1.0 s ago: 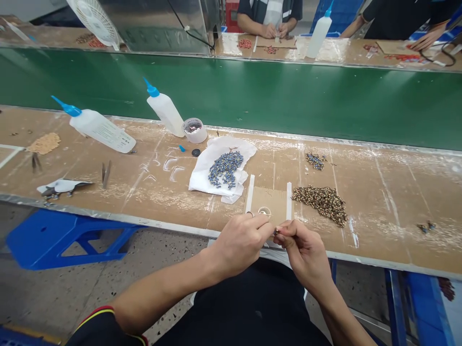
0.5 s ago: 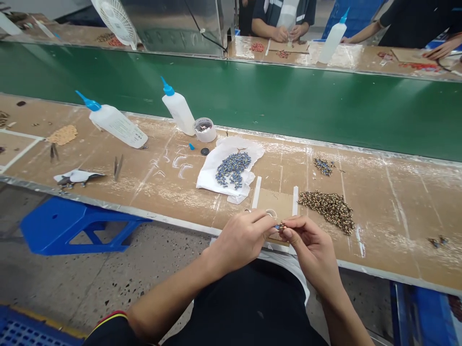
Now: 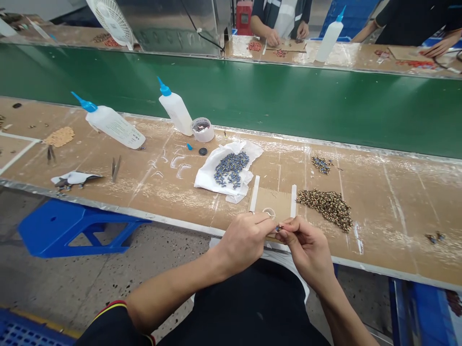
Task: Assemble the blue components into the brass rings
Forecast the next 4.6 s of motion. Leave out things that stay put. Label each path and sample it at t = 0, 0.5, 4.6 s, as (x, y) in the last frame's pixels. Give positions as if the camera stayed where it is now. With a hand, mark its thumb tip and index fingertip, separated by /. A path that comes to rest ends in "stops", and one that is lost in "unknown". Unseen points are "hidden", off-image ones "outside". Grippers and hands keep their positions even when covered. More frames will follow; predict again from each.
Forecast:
small brass ring with blue insert: (279, 228) (283, 191) hidden
left hand: (272, 227)/(272, 237) (278, 193)/(275, 200) (181, 176)/(187, 174)
right hand: (282, 231)/(282, 238) (299, 207)/(294, 200) (332, 229)/(332, 230)

